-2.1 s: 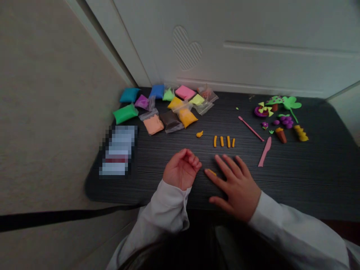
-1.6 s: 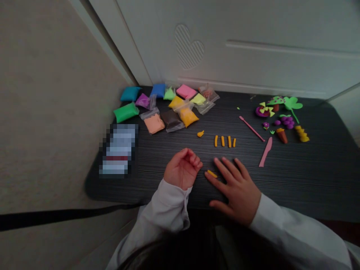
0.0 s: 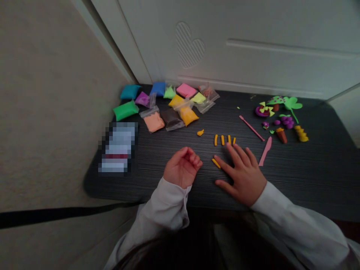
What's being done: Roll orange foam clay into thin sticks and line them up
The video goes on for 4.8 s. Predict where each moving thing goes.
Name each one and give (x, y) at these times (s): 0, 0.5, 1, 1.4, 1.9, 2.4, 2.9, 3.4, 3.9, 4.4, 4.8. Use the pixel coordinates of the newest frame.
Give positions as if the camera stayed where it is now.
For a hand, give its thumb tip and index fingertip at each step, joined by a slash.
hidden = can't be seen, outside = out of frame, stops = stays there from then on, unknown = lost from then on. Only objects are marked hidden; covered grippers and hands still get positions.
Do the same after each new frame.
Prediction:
orange clay stick: (216, 163) (215, 164) (214, 165) (209, 172) (212, 167) (214, 163) (215, 164) (214, 163) (214, 163) (210, 163) (208, 164)
left hand: (188, 149)/(191, 153) (189, 149)/(192, 153) (188, 149)/(191, 153) (187, 150)/(191, 154) (182, 150)/(187, 154) (182, 150)/(186, 154) (182, 150)/(187, 153) (182, 150)/(186, 154) (183, 150)/(187, 153) (182, 150)/(186, 152) (180, 150)/(185, 152)

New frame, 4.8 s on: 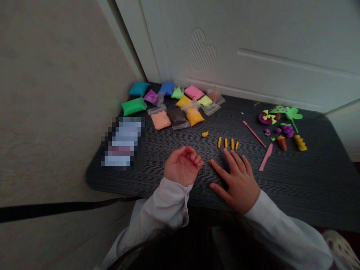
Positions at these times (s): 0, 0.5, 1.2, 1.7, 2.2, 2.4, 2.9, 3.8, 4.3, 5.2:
orange clay stick: (211, 164) (214, 164) (213, 174) (215, 171) (217, 168) (218, 167) (211, 172) (216, 167) (218, 165) (222, 163)
right hand: (214, 186)/(212, 162) (217, 168)/(219, 166) (212, 198)/(208, 171) (213, 195)/(209, 168) (212, 193)/(209, 167) (213, 191)/(212, 166) (212, 195)/(208, 170) (215, 189)/(213, 165) unknown

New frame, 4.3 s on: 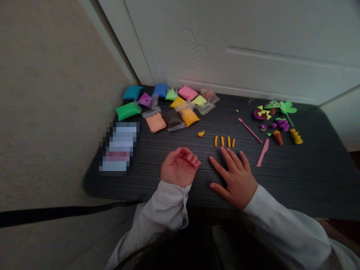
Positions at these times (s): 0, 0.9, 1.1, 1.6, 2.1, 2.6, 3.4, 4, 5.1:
orange clay stick: (215, 164) (219, 161) (217, 164) (213, 170) (218, 163) (218, 162) (220, 162) (224, 160) (222, 167)
left hand: (181, 150)/(188, 151) (182, 150)/(188, 152) (183, 149)/(188, 152) (183, 149)/(188, 152) (183, 150)/(189, 153) (183, 150)/(189, 153) (183, 150)/(189, 153) (194, 152)/(197, 155) (221, 170)/(220, 163)

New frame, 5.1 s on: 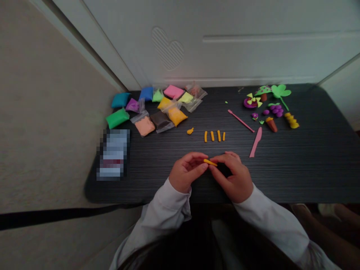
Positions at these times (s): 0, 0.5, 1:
right hand: (212, 168)/(210, 164) (214, 165)/(210, 160) (254, 161)/(253, 151)

